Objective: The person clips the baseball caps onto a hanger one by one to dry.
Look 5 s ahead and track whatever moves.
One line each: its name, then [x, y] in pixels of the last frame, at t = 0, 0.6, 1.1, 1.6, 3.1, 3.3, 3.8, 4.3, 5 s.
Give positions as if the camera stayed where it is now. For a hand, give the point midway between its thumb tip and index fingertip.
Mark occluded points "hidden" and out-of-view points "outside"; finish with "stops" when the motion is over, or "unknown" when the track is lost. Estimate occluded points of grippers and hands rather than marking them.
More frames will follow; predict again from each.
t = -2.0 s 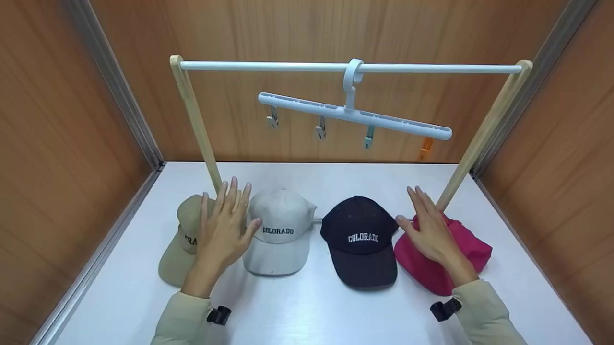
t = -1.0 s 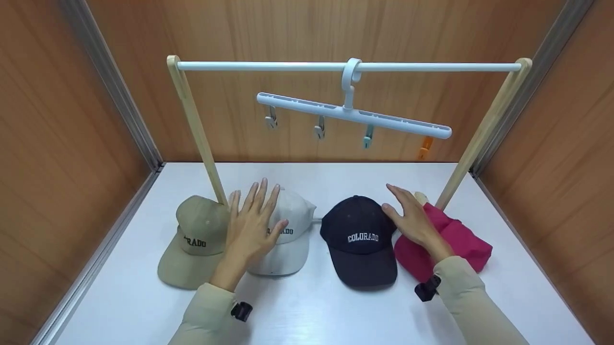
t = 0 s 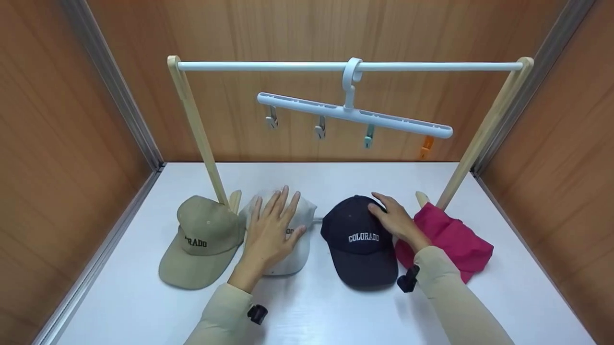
navy baseball cap: [361, 241] [360, 241] [359, 246] [360, 248] [358, 242] [359, 241] [361, 239] [364, 233] [371, 227]
left hand: [297, 211] [306, 213] [313, 212] [317, 210] [339, 201] [343, 200] [347, 201] [353, 200] [368, 197]
right hand: [367, 198] [363, 198] [365, 202] [367, 201] [366, 195] [367, 194] [369, 194] [377, 196] [394, 197]

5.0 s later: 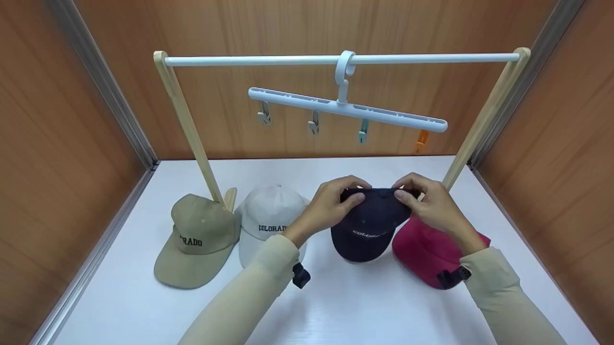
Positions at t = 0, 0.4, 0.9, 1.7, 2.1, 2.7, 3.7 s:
navy baseball cap: [366, 223] [375, 221] [388, 217] [402, 208] [407, 205] [418, 202] [419, 198]
left hand: [363, 192] [372, 187] [378, 185] [391, 174] [393, 170] [396, 159] [424, 137]
right hand: [390, 192] [400, 189] [412, 184] [430, 175] [434, 170] [436, 164] [435, 162]

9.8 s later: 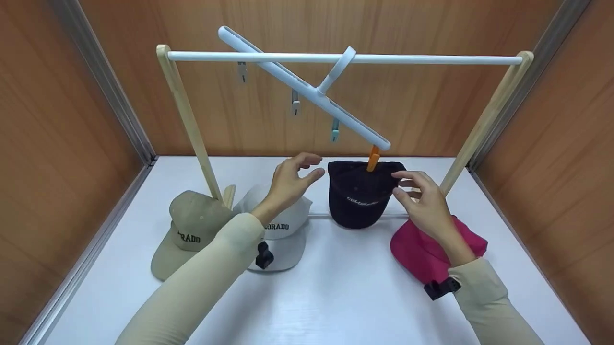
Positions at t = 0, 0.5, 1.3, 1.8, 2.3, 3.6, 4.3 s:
left hand: [318, 166] [286, 169] [259, 178] [255, 182] [256, 185] [259, 189] [264, 190]
right hand: [389, 183] [380, 189] [360, 197] [351, 200] [343, 203] [339, 206] [338, 206]

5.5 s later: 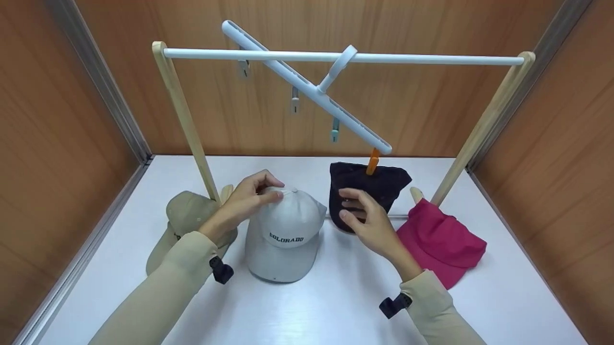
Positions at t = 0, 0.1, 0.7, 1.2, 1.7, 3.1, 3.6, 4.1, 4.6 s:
white baseball cap: [286, 235] [286, 235] [291, 231] [295, 227] [300, 227] [310, 226] [311, 223] [306, 218] [304, 218]
left hand: [278, 191] [279, 192] [289, 194] [295, 191] [299, 192] [301, 186] [303, 181] [303, 175] [302, 174]
right hand: [336, 202] [336, 202] [334, 198] [327, 188] [324, 191] [326, 189] [331, 184] [338, 146] [331, 126]

